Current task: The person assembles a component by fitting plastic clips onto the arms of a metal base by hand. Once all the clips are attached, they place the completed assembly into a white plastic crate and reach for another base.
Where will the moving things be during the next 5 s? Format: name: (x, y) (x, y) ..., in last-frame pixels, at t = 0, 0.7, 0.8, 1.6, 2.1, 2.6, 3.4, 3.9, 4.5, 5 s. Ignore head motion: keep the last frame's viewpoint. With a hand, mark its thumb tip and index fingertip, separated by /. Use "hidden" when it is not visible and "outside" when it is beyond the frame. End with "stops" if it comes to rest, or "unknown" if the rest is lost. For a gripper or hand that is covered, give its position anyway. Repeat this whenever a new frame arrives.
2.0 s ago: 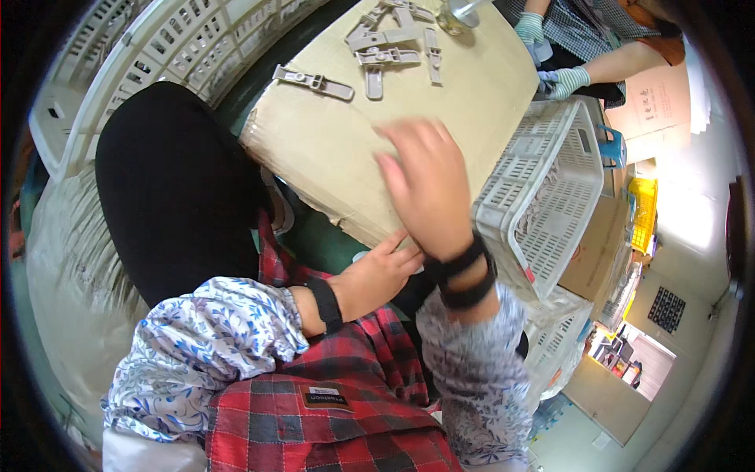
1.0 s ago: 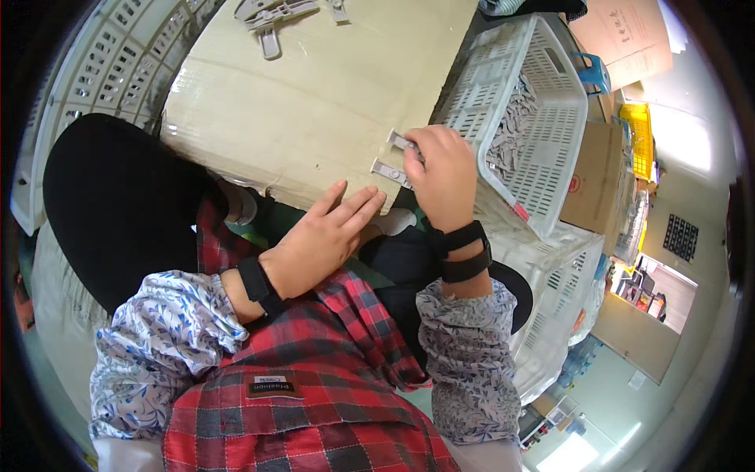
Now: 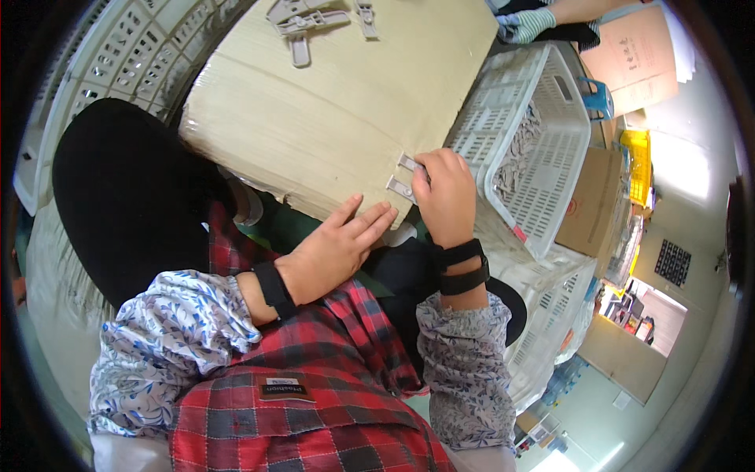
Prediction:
grey plastic clip: (412, 164) hidden hidden (420, 171) (420, 171) (420, 171) (451, 160) (421, 169) (418, 166) (423, 171)
grey plastic clip: (298, 44) (319, 93) (326, 100) (436, 146) (429, 145) (429, 146) (435, 149) stops
grey plastic clip: (316, 21) (345, 72) (363, 76) (339, 37) stops
right hand: (420, 173)/(421, 163) (334, 114)/(345, 105) (339, 121)/(351, 111) (437, 152)/(442, 143) (430, 153)/(434, 143) (431, 153)/(435, 143) (449, 171)/(456, 163) (425, 180)/(433, 171) (423, 179)/(430, 173) (377, 93)/(378, 66)

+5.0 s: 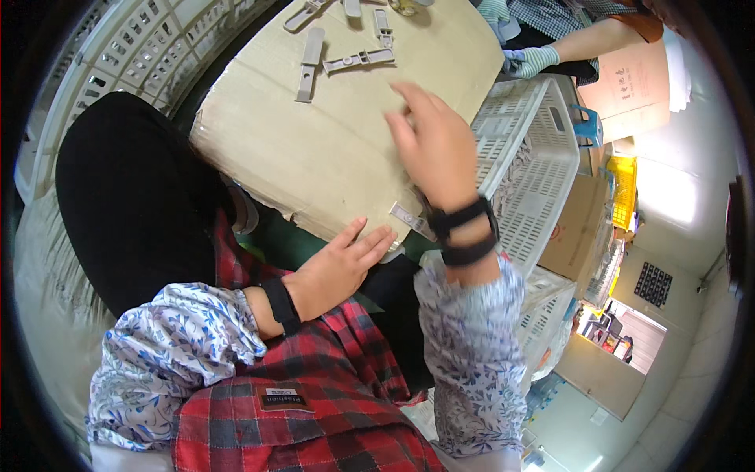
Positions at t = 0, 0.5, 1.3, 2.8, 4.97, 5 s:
grey plastic clip: (360, 60) (452, 109) (448, 155) (455, 163) stops
grey plastic clip: (383, 31) (383, 31) (383, 31) (475, 133) (464, 145) (464, 145)
grey plastic clip: (309, 65) (309, 65) (309, 65) (309, 65) (351, 81) (355, 80)
right hand: (393, 120)/(397, 94) (443, 122)/(454, 109) (449, 164)/(454, 155) (477, 141)/(480, 133) (365, 102)/(362, 83) (366, 100)/(364, 80)

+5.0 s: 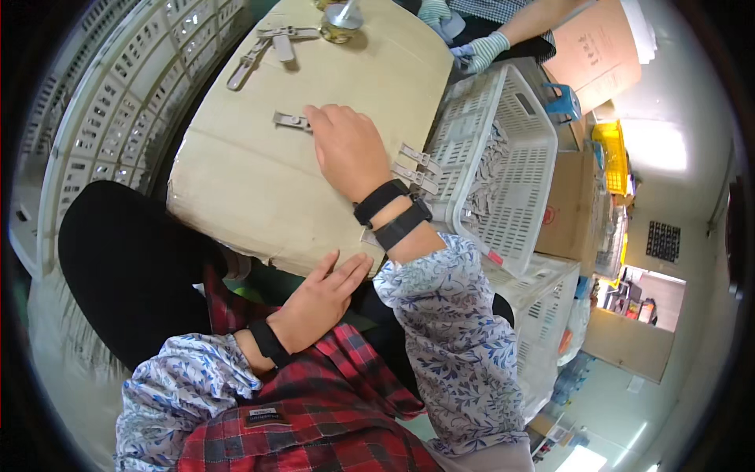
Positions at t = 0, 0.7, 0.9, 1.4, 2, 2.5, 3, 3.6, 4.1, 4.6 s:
round metal base with stem: (341, 22) (341, 22) (341, 22) (341, 22) (341, 22) (351, 23) (412, 178) (382, 239) (379, 238) (380, 230)
grey plastic clip: (298, 123) (429, 132) (420, 131) (417, 134) (426, 139) stops
left hand: (345, 298)/(362, 272) (341, 300)/(360, 273) (340, 300)/(360, 272) (339, 302)/(360, 273) (337, 297)/(352, 271) (347, 306)/(364, 280) (347, 300)/(360, 273) (348, 297)/(362, 270) (355, 306)/(362, 293) (355, 302)/(373, 287)
right hand: (314, 138)/(308, 120) (431, 137)/(433, 130) (423, 135)/(426, 131) (420, 139)/(424, 133) (434, 136)/(443, 114) (337, 37)/(385, 8) (414, 199)/(438, 150) (379, 253)/(392, 212) (381, 251)/(390, 207) (376, 256)/(385, 204)

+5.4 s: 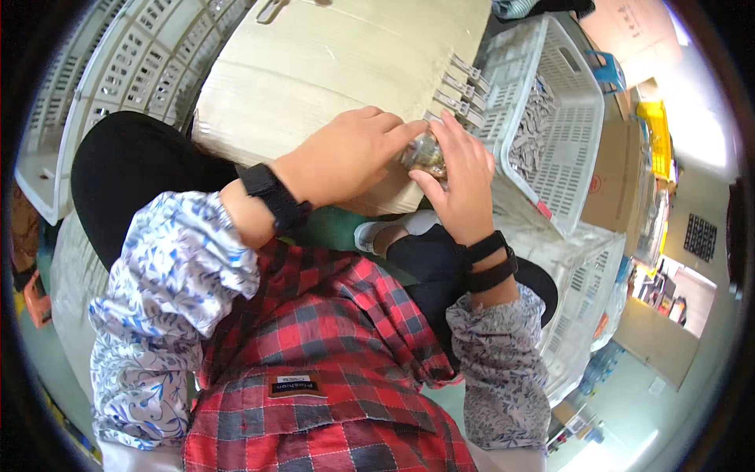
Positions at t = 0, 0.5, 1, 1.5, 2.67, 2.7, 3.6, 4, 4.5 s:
round metal base with stem: (422, 152) (439, 131) (444, 109) (445, 95) (464, 64) (462, 64) (465, 50) hidden hidden
left hand: (380, 159)/(420, 116) (410, 155)/(437, 110) (436, 135)/(437, 105) (445, 110)/(434, 78) (431, 90)/(450, 52) (429, 88)/(445, 49) (426, 69)/(479, 30) (455, 75)/(470, 51) (452, 99)/(463, 66)
right hand: (416, 174)/(434, 124) (432, 151)/(456, 121) (438, 140)/(465, 100) (453, 147)/(466, 93) (464, 110)/(484, 59) (461, 115)/(480, 59) (461, 59)/(468, 65) (491, 93)/(496, 56) (474, 106)/(482, 61)

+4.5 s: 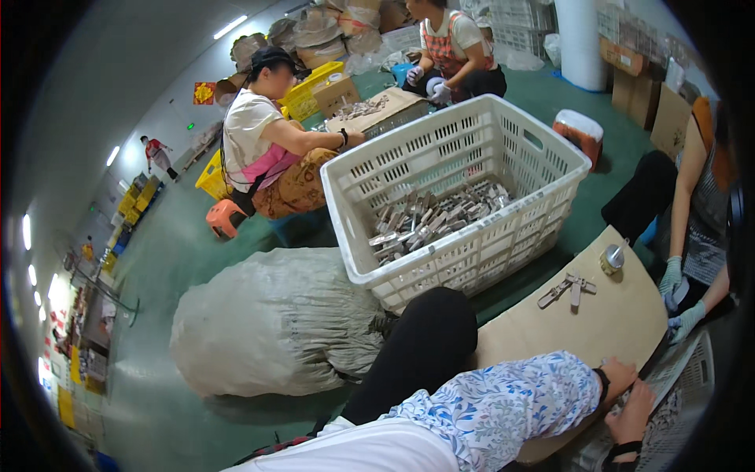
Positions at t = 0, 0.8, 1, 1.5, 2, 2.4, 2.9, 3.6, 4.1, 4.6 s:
round metal base with stem: hidden (533, 451) (535, 453) (541, 450) (551, 441) (548, 441) (550, 439) (569, 431) (581, 420) (602, 414)
left hand: (605, 404)/(627, 379) (512, 460)/(552, 430) (502, 463)/(559, 438) (515, 455)/(563, 429) (525, 448)/(568, 422) (526, 455)/(558, 421) (528, 449)/(556, 422) (547, 433)/(589, 416) (565, 426)/(587, 410) (577, 418)/(611, 405)
right hand: (613, 414)/(637, 381) (521, 469)/(550, 441) (529, 471)/(553, 453) (535, 465)/(558, 443) (530, 470)/(568, 437) (531, 467)/(566, 436) (531, 466)/(568, 431) (559, 446)/(583, 419) (560, 447)/(594, 413) (596, 422)/(609, 401)

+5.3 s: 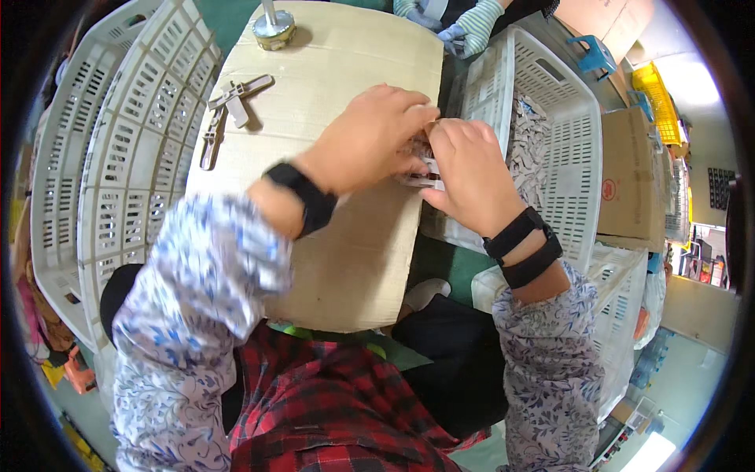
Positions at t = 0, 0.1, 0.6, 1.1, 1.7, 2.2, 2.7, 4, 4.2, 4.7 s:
round metal base with stem: (422, 153) (415, 159) (411, 177) (369, 314) (380, 274) (380, 230) (400, 182) (433, 143) (427, 171) (406, 258)
left hand: (414, 168)/(435, 106) (401, 184)/(421, 116) (392, 202)/(410, 139) (352, 341)/(374, 277) (348, 303)/(376, 264) (357, 250)/(387, 191) (370, 201)/(402, 149) (414, 157)/(416, 118) (395, 210)/(402, 165) (385, 267)/(381, 233)
right hand: (429, 186)/(432, 137) (422, 176)/(423, 129) (415, 200)/(422, 153) (372, 335)/(387, 288) (389, 282)/(391, 236) (391, 271)/(398, 222) (408, 167)/(413, 134) (435, 160)/(436, 126) (412, 218)/(419, 169) (396, 290)/(392, 232)

